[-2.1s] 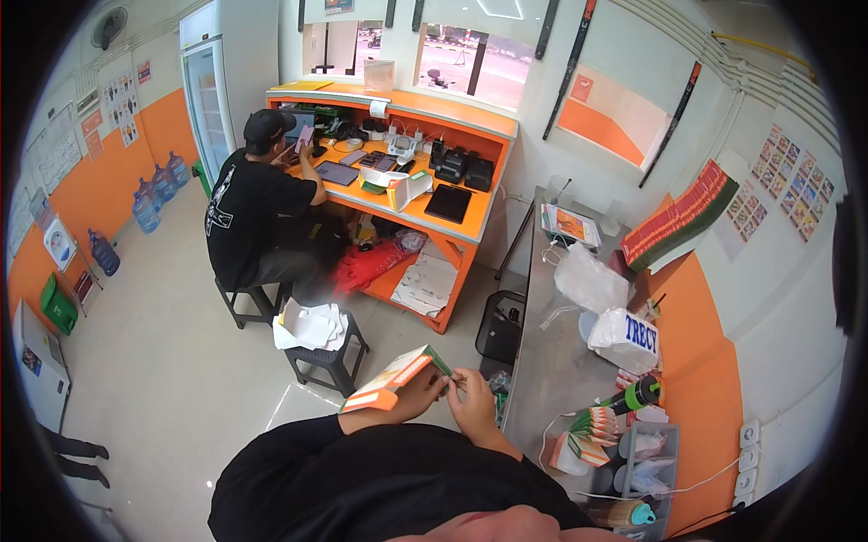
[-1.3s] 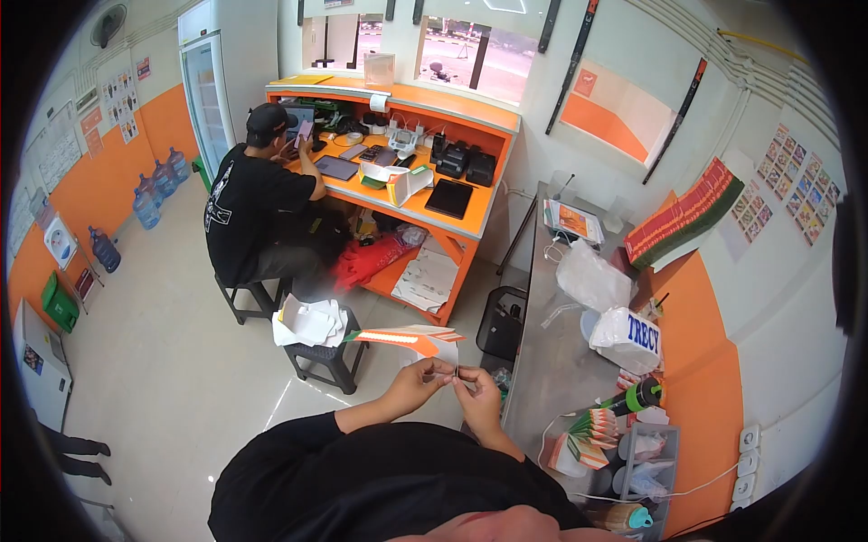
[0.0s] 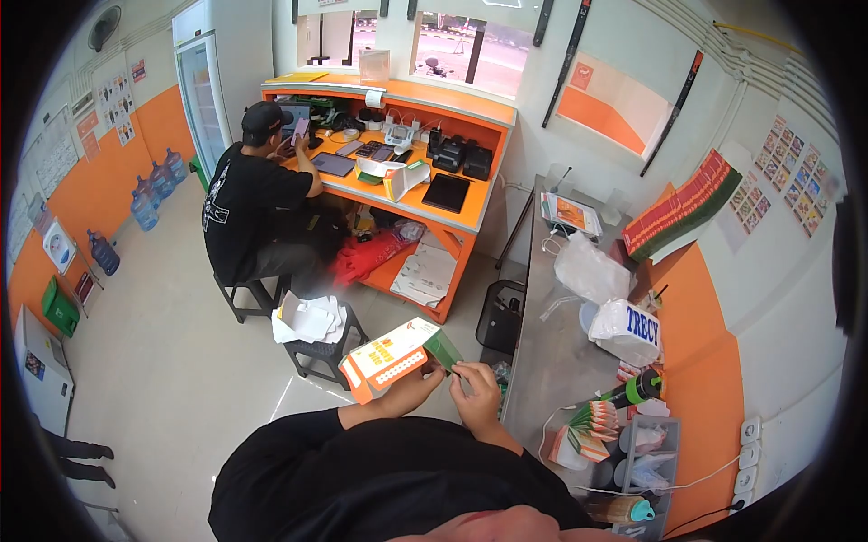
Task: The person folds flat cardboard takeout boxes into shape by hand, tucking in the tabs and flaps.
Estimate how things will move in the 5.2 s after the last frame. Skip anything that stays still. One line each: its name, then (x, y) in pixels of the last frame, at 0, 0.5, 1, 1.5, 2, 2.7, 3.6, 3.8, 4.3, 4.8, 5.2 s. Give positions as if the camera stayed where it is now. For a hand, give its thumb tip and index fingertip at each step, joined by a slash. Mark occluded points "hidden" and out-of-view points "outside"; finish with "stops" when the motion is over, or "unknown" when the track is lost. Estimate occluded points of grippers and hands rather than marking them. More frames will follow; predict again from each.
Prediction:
orange, green and white cardboard takeout box: (401, 356) (417, 346) (418, 347) (409, 345) (429, 346) (444, 336) (430, 338) (428, 338) (418, 357) stops

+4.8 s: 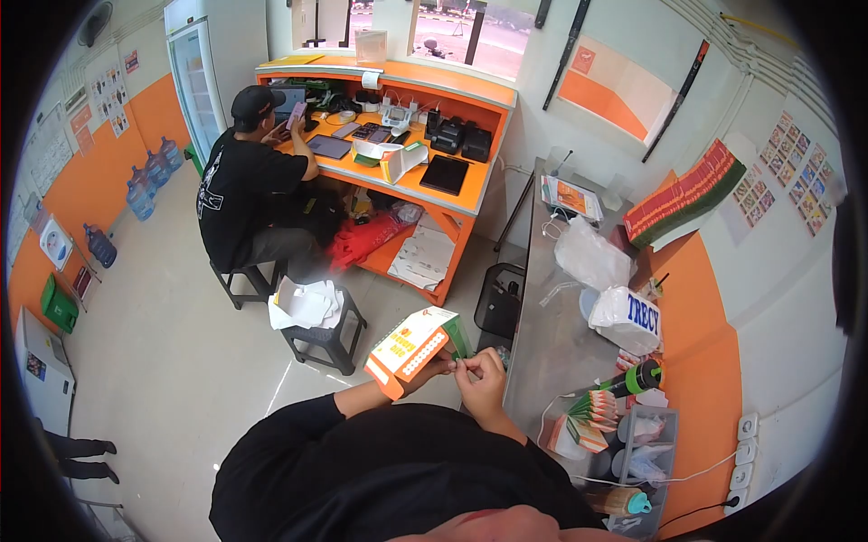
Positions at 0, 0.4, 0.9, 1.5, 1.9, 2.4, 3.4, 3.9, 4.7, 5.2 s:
orange, green and white cardboard takeout box: (415, 347) (416, 345) (416, 342) (417, 339) (412, 347) (414, 342) (452, 345) (461, 368) (450, 384) (465, 342)
left hand: (454, 366)/(448, 350) (451, 369)/(446, 365) (453, 365)/(450, 358) (454, 364)/(452, 361) (458, 367)/(453, 358) (449, 360)/(450, 354) (454, 374)/(460, 369) (437, 404)/(444, 394) (456, 364)/(457, 367) (444, 336)/(449, 343)
right hand: (460, 363)/(467, 365) (458, 365)/(464, 366) (460, 360)/(465, 365) (463, 359)/(468, 365) (460, 362)/(464, 368) (454, 364)/(462, 364) (480, 353)/(488, 337) (479, 355)/(476, 332) (464, 371)/(463, 351) (437, 369)/(455, 350)

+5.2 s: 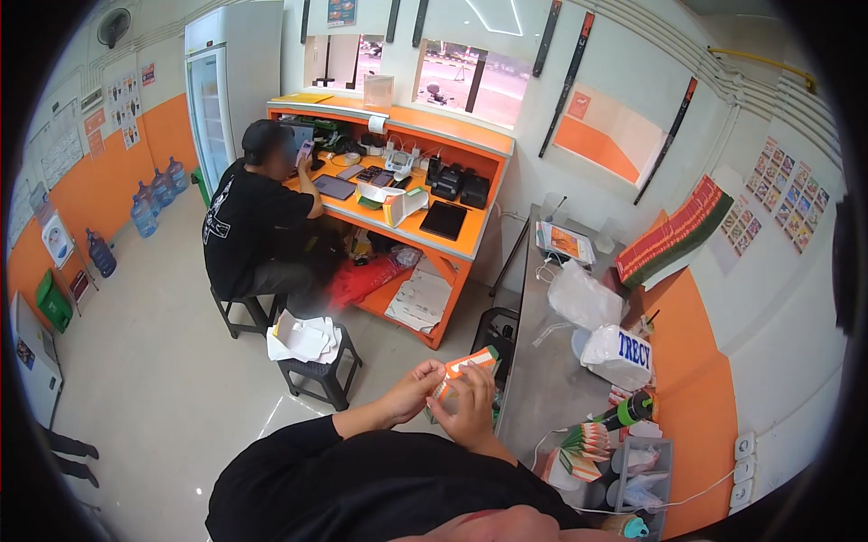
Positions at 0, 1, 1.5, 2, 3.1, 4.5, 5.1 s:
orange, green and white cardboard takeout box: (461, 373) (426, 372) (422, 371) (421, 373) (424, 372) (420, 375) (428, 387)
left hand: (442, 368)/(447, 374) (450, 378)/(451, 371) (448, 382)/(449, 379) (449, 386)/(450, 377) (444, 384)/(445, 382) (443, 385)/(447, 377) (445, 386)/(441, 391)
right hand: (435, 397)/(452, 379) (449, 389)/(460, 377) (454, 389)/(460, 376) (459, 389)/(462, 376) (461, 387)/(459, 380) (449, 393)/(454, 386) (456, 387)/(463, 388)

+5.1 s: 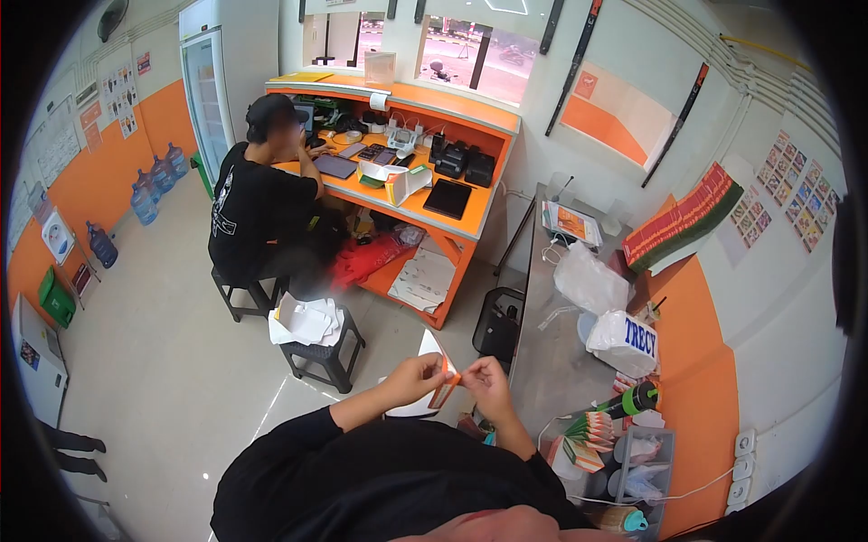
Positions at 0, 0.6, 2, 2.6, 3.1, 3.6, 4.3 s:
orange, green and white cardboard takeout box: (431, 375) (446, 361) (399, 339) (404, 331) (399, 346) (398, 333) (397, 334)
left hand: (449, 375)/(444, 380) (432, 407)/(435, 406) (442, 374)/(442, 371) (447, 377)/(445, 376) (449, 378)/(446, 376) (446, 376)/(448, 368) (449, 377)/(449, 364)
right hand: (461, 377)/(468, 377) (486, 372)/(479, 379) (449, 384)/(454, 375) stops

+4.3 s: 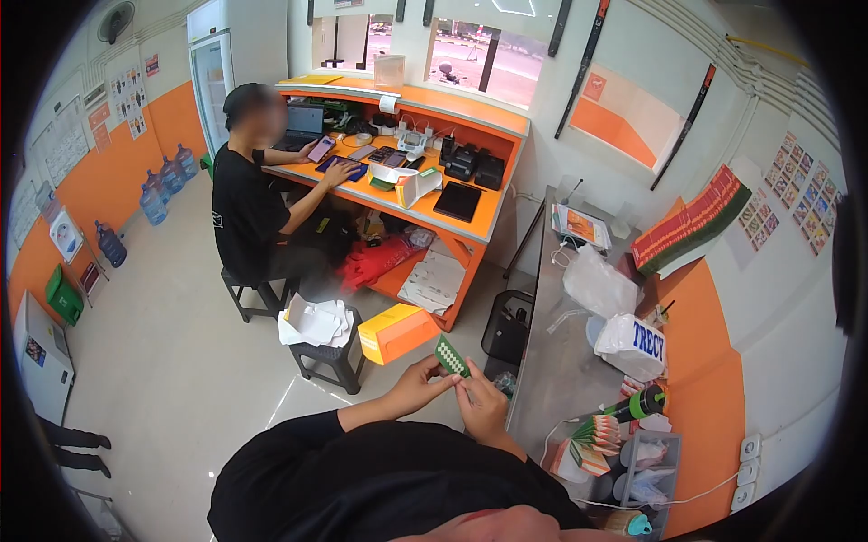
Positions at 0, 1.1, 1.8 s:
orange, green and white cardboard takeout box: (407, 336) (457, 372) (440, 381)
left hand: (458, 379)/(458, 366) (410, 341)/(426, 354) (443, 305)/(432, 318)
right hand: (459, 385)/(463, 382) (480, 375)/(493, 358) (456, 328)/(470, 343)

